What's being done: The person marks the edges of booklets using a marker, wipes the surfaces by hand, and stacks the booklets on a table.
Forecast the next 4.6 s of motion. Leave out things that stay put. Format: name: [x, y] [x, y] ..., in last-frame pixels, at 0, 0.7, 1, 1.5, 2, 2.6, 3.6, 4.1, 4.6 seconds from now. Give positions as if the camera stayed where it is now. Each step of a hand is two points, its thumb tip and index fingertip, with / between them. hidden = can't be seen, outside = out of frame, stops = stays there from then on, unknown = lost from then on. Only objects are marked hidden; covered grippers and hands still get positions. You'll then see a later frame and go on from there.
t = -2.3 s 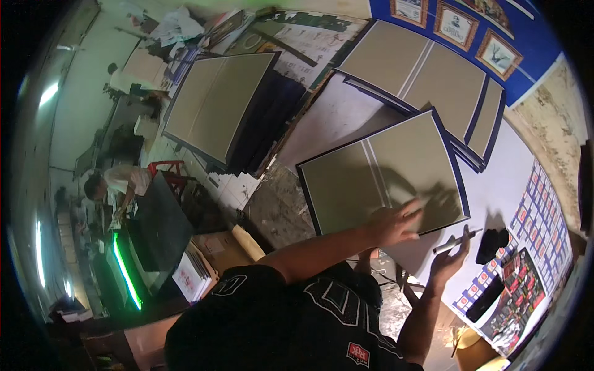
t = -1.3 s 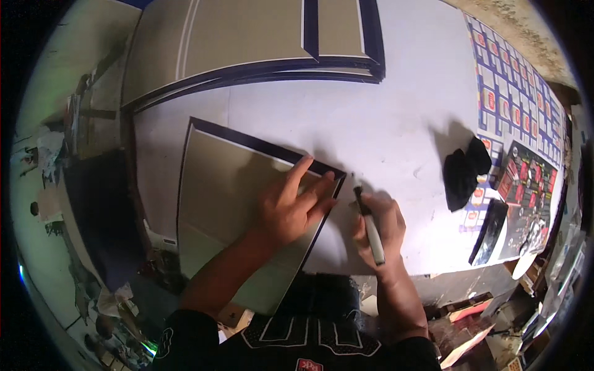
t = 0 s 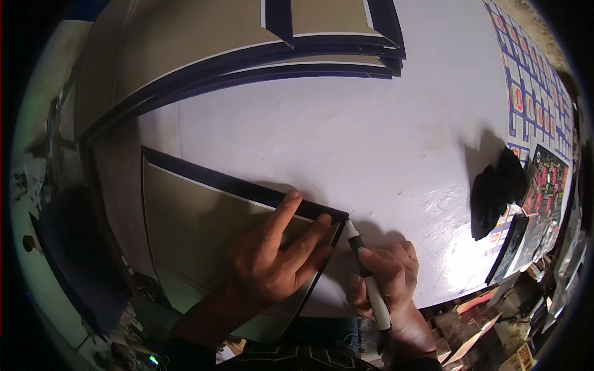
black and white marker: [368, 274] [367, 275] [369, 277] [370, 272] [369, 272] [365, 278] [366, 277] [442, 268] [364, 343]
navy-edged booklet cover: [227, 241] [226, 241] [224, 240] [224, 241] [223, 241] [223, 241] [224, 242] [224, 244] [225, 262]
left hand: [328, 250]/[321, 217] [325, 245]/[322, 215] [323, 244]/[320, 216] [327, 251]/[318, 217] [324, 245]/[321, 217] [321, 239]/[319, 215] [321, 241]/[320, 217] [317, 244]/[312, 210] [300, 228]/[305, 201]
right hand: [353, 271]/[364, 252] [352, 271]/[362, 252] [351, 272]/[365, 252] [353, 268]/[367, 248] [352, 270]/[364, 250] [348, 274]/[360, 255] [349, 271]/[362, 252] [440, 276]/[453, 245] [352, 336]/[351, 324]

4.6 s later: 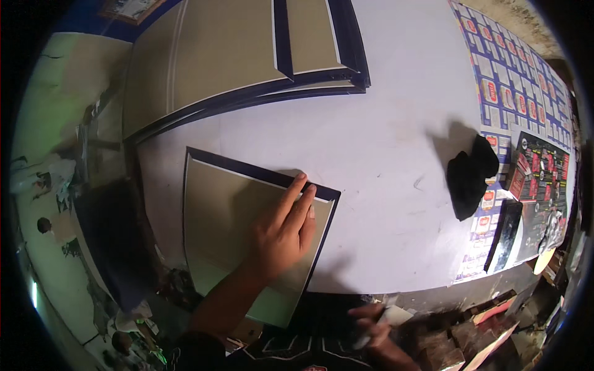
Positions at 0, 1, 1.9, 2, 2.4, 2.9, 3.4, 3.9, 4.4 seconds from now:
black and white marker: [369, 329] [296, 350] hidden hidden hidden hidden hidden hidden hidden
navy-edged booklet cover: [249, 232] [151, 346] hidden hidden outside outside outside outside outside
left hand: [309, 208]/[312, 185] [65, 299]/[84, 284] unknown
right hand: [358, 321]/[358, 310] [287, 352]/[277, 347] unknown

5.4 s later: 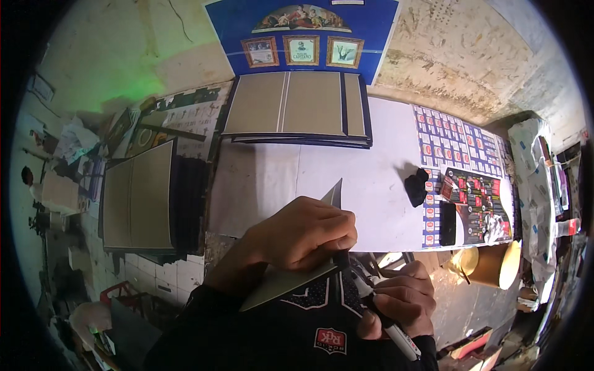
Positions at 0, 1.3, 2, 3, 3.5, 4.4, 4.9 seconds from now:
black and white marker: [384, 318] [418, 300] [467, 110] [202, 166] [196, 175] [387, 229] [370, 227]
navy-edged booklet cover: [297, 274] [297, 273] [294, 104] stops
navy-edged booklet cover: [139, 198] [139, 198] [139, 198] [139, 198] [139, 198] [276, 201] [331, 189]
left hand: [337, 249]/[335, 240] [343, 247]/[337, 239] [46, 203]/[57, 173] [136, 296]/[136, 294] [133, 287]/[133, 285] [254, 252]/[253, 247] [284, 184]/[285, 182]
right hand: [357, 306]/[379, 296] [389, 280]/[401, 253] [433, 87]/[437, 86] [197, 175]/[183, 166] [193, 186]/[179, 178] [374, 227]/[373, 228] [367, 248]/[365, 235]

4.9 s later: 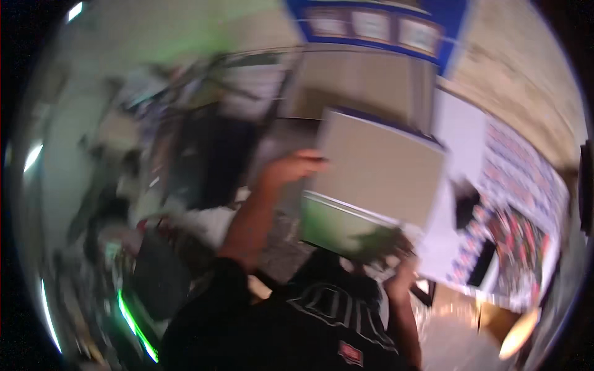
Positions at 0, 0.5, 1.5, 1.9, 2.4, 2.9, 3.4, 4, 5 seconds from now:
black and white marker: [398, 240] [390, 232] [434, 226] [433, 225] [435, 225] [434, 226] [433, 226] [437, 226] [430, 227]
navy-edged booklet cover: [371, 185] [355, 215] [376, 198] [381, 196] [382, 196] [380, 196] [380, 196] [380, 196] [385, 195]
left hand: [322, 167]/[326, 165] [358, 180]/[355, 170] [411, 198]/[423, 188] [408, 202]/[421, 191] [408, 202]/[420, 190] [408, 202]/[420, 191] [407, 202]/[421, 190] [407, 202]/[419, 191] [410, 202]/[427, 188]
right hand: [388, 261]/[391, 245] [396, 235]/[404, 221] [428, 223]/[440, 217] [425, 223]/[438, 215] [426, 223]/[438, 216] [426, 223]/[438, 216] [425, 223]/[438, 216] [428, 220]/[439, 218] [424, 228]/[433, 216]

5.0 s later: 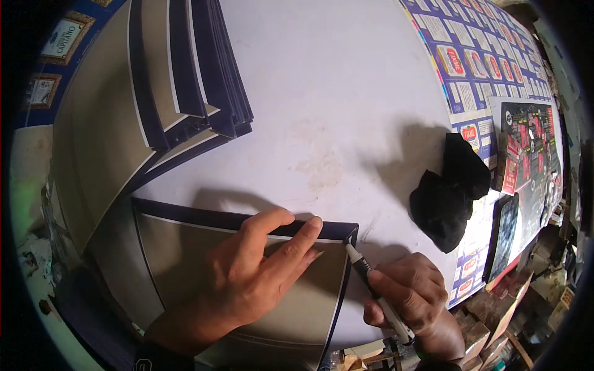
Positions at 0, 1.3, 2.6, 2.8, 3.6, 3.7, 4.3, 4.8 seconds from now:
black and white marker: [379, 292] [387, 284] [394, 279] stops
right hand: [366, 289]/[375, 268] [373, 281]/[382, 259] [377, 281]/[389, 256] [381, 282]/[393, 256] stops

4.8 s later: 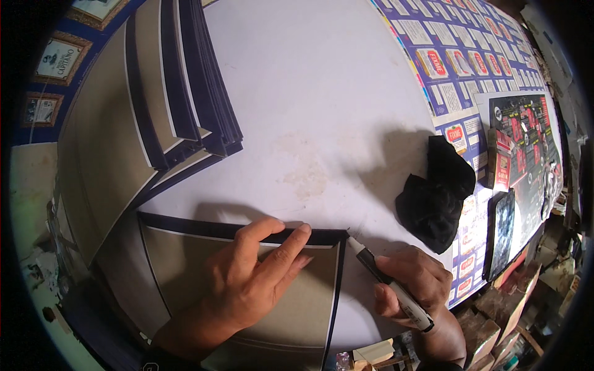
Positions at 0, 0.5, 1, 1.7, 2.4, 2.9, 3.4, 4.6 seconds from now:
black and white marker: [390, 283] [387, 281] [398, 276] [400, 284] [318, 366] outside outside hidden
navy-edged booklet cover: [241, 290] [242, 291] [241, 291] [240, 294] [248, 325] hidden hidden hidden
left hand: [302, 260]/[305, 228] [300, 258]/[306, 227] [300, 259]/[306, 227] [301, 256]/[303, 222] [327, 213]/[291, 193] unknown
right hand: [373, 284]/[386, 259] [371, 283]/[385, 257] [384, 280]/[398, 252] [378, 290]/[392, 267] [299, 366]/[310, 354] outside outside unknown

